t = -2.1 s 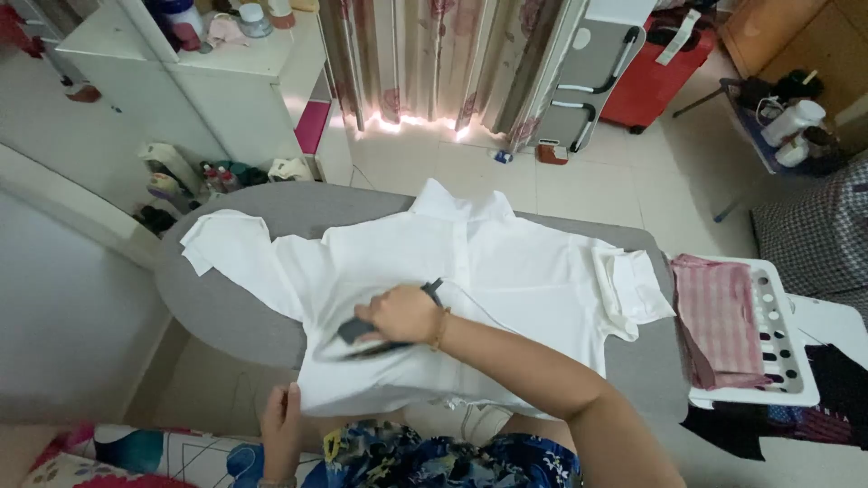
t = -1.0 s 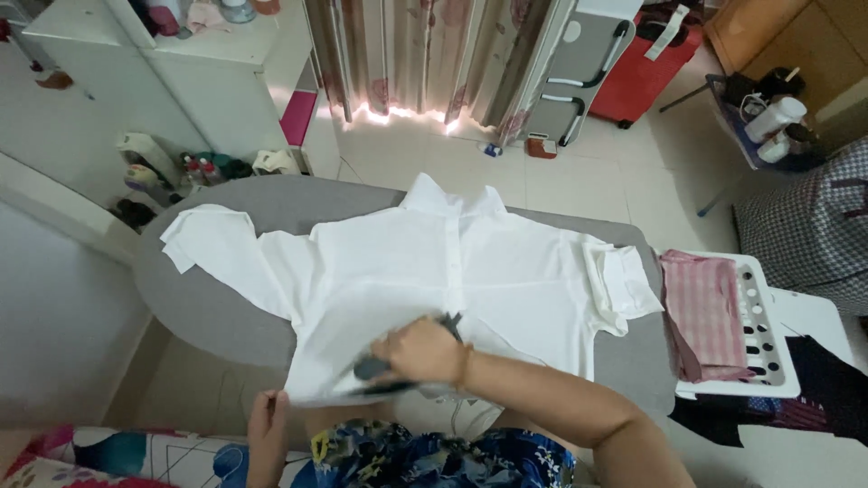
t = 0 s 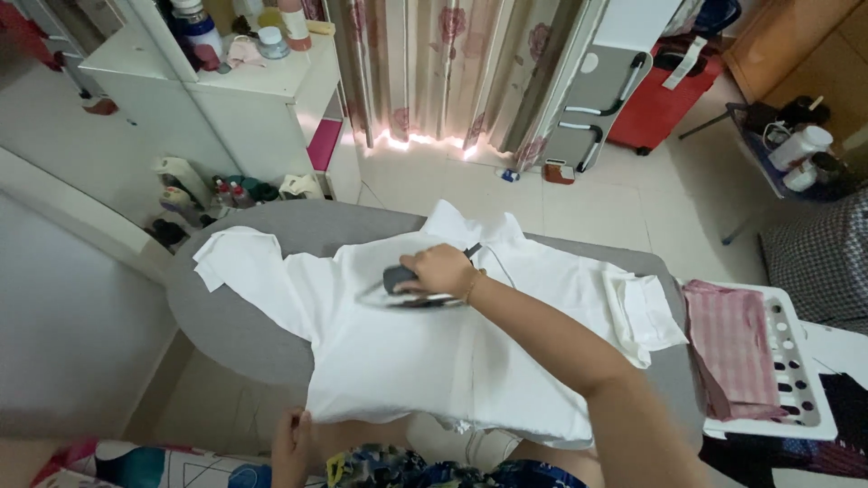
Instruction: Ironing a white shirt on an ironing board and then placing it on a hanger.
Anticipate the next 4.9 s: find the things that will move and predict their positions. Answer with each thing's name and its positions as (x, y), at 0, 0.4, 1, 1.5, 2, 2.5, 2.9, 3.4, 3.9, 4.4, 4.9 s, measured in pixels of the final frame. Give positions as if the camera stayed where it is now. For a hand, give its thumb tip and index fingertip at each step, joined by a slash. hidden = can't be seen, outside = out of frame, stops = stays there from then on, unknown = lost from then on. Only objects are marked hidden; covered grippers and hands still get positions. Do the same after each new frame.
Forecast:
white shirt: (454, 336) (454, 331) (461, 337) (463, 337) (468, 325) (468, 325) (468, 325) (468, 325) (468, 325) (468, 325) (474, 328)
dark gray clothes iron: (420, 285) (414, 251) (416, 302) (426, 271) (442, 358) (550, 291) (548, 337) (745, 345) (756, 364) (763, 357) (763, 357)
left hand: (305, 409)/(311, 416) (306, 407)/(313, 413) (307, 408)/(310, 414) (307, 410)/(312, 418) (290, 414)/(291, 418) (423, 373)/(420, 337) (445, 370)/(443, 330) (445, 372)/(440, 329) (443, 371)/(438, 331) (318, 360)/(310, 362) (351, 337)/(363, 330)
right hand: (395, 290)/(415, 269) (383, 246)/(408, 239) (387, 299)/(410, 283) (395, 268)/(417, 257) (414, 357)/(433, 340) (527, 266)/(553, 275) (525, 320)/(553, 321) (725, 312)/(771, 312) (734, 322)/(763, 340) (687, 344)/(711, 351) (592, 346)/(612, 364)

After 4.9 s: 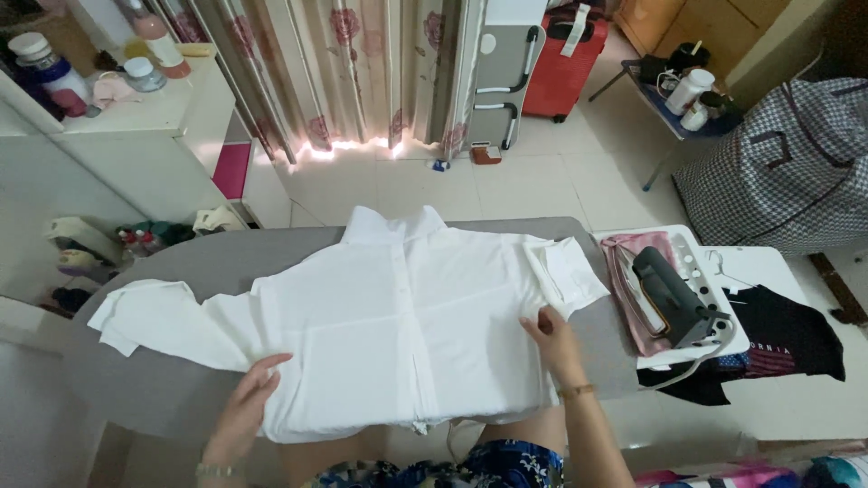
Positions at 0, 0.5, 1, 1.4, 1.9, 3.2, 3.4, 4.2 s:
white shirt: (404, 329) (401, 322) (396, 310) (397, 314) (400, 314) (395, 326) stops
left hand: (278, 370)/(293, 359) (245, 254)/(238, 225) (257, 233)/(229, 229) (279, 297)/(251, 303) (234, 387)/(220, 403) (467, 444)/(472, 445) (464, 450)/(450, 475) (446, 378)/(443, 394)
right hand: (523, 318)/(544, 331) (536, 199)/(543, 209) (505, 211)/(524, 207) (515, 282)/(535, 271) (555, 333)/(582, 314) (565, 365)/(558, 335) (564, 354)/(566, 336) (559, 360)/(565, 329)

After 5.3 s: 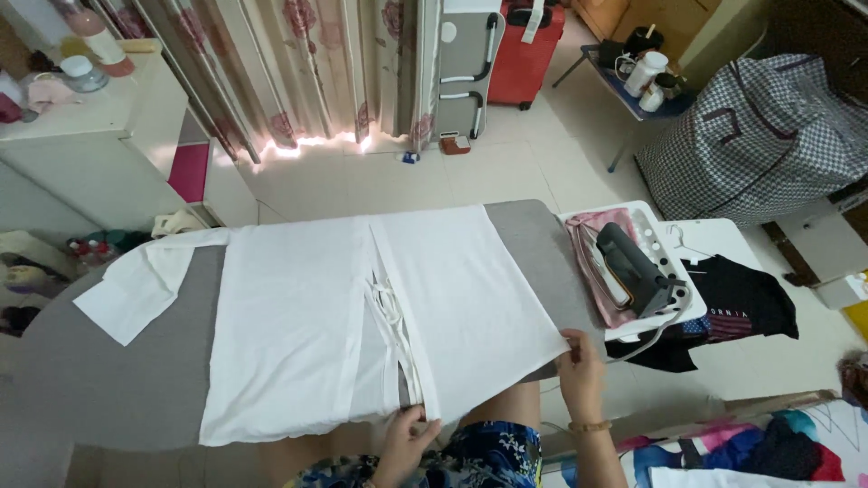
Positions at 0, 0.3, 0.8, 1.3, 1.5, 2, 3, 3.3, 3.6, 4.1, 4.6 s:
left hand: (440, 417)/(426, 430) (440, 416)/(431, 430) (429, 427)/(412, 445) (435, 429)/(417, 443) (422, 426)/(406, 446) (435, 433)/(428, 444) (433, 373)/(432, 355) (429, 380)/(435, 365) (422, 381)/(429, 374) (421, 382)/(428, 376) (430, 378)/(428, 373)
right hand: (567, 352)/(563, 335) (565, 349)/(558, 337) (566, 360)/(565, 343) (563, 360)/(542, 359) (575, 354)/(552, 351) (565, 372)/(546, 368) (546, 344)/(557, 358) (559, 349)/(566, 358) (514, 289)/(526, 295) (497, 248)/(508, 255) (542, 298)/(551, 281)

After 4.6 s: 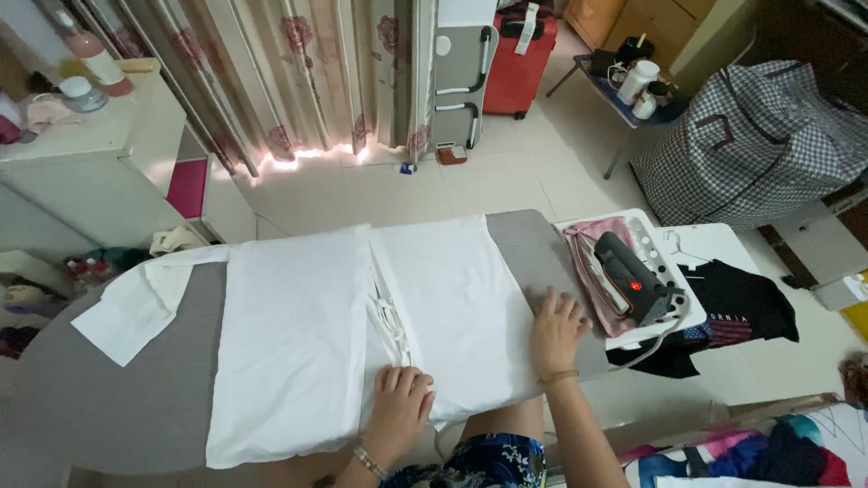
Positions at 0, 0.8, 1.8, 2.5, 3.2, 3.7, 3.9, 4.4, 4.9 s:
dark gray clothes iron: (625, 278) (625, 278) (482, 319) (523, 298) (537, 267) (470, 314) (466, 266) (499, 260) (437, 248)
left hand: (432, 393)/(430, 387) (440, 340)/(420, 308) (422, 366)/(410, 342) stops
right hand: (542, 308)/(552, 291) (540, 275)/(566, 254) (462, 303)/(491, 302) (498, 284)/(529, 283) (521, 239)/(546, 250) (444, 301)/(477, 296) (443, 248)/(468, 252) (476, 242)/(502, 245) (411, 238)/(438, 236)

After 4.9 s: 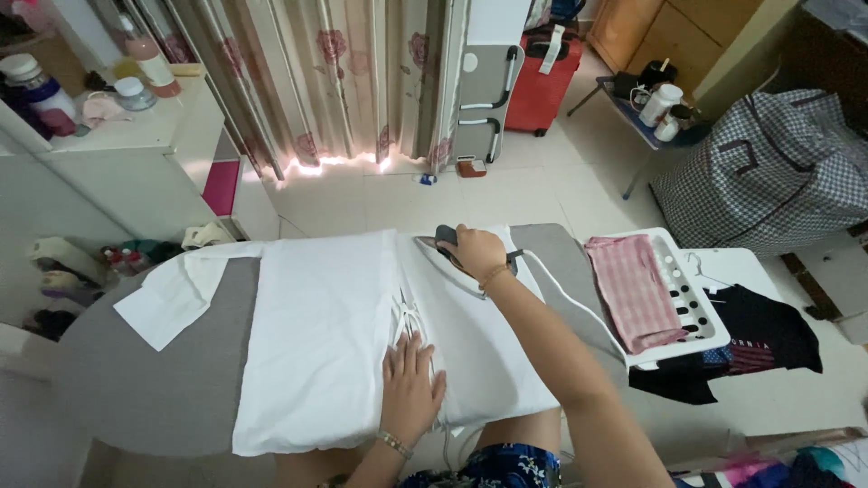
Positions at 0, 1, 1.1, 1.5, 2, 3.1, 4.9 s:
dark gray clothes iron: (464, 255) (545, 378) (566, 386) (600, 380) (558, 315) (516, 356) (367, 286)
left hand: (443, 372)/(433, 349) (443, 355)/(442, 329) (468, 367)/(465, 337) (466, 380)/(464, 347) (470, 384)/(462, 346) (473, 455)/(463, 463) (256, 451)/(270, 423)
right hand: (439, 243)/(464, 243) (527, 360)/(556, 370) (552, 362)/(580, 381) (584, 357)/(610, 377) (542, 291)/(570, 305) (495, 368)/(517, 348) (342, 284)/(372, 269)

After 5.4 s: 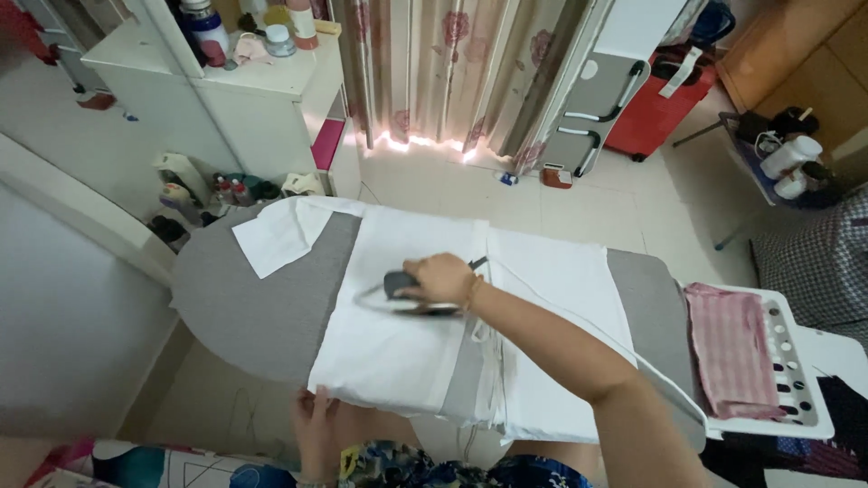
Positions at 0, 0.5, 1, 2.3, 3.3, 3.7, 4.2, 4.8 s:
dark gray clothes iron: (418, 290) (406, 316) (399, 347) (417, 303) (651, 304) (688, 314) (667, 310) (474, 305)
left hand: (318, 381)/(318, 379) (306, 383)/(321, 396) (302, 390)/(314, 401) (400, 426)/(397, 432) (469, 466)/(447, 439) (348, 409)/(332, 389) (343, 384)/(346, 373) (319, 396)/(318, 396)
right hand: (397, 289)/(415, 272) (386, 318)/(404, 297) (379, 351)/(396, 328) (394, 312)/(413, 291) (640, 275)/(674, 293) (679, 288)/(713, 312) (660, 285)/(691, 307) (452, 310)/(472, 288)

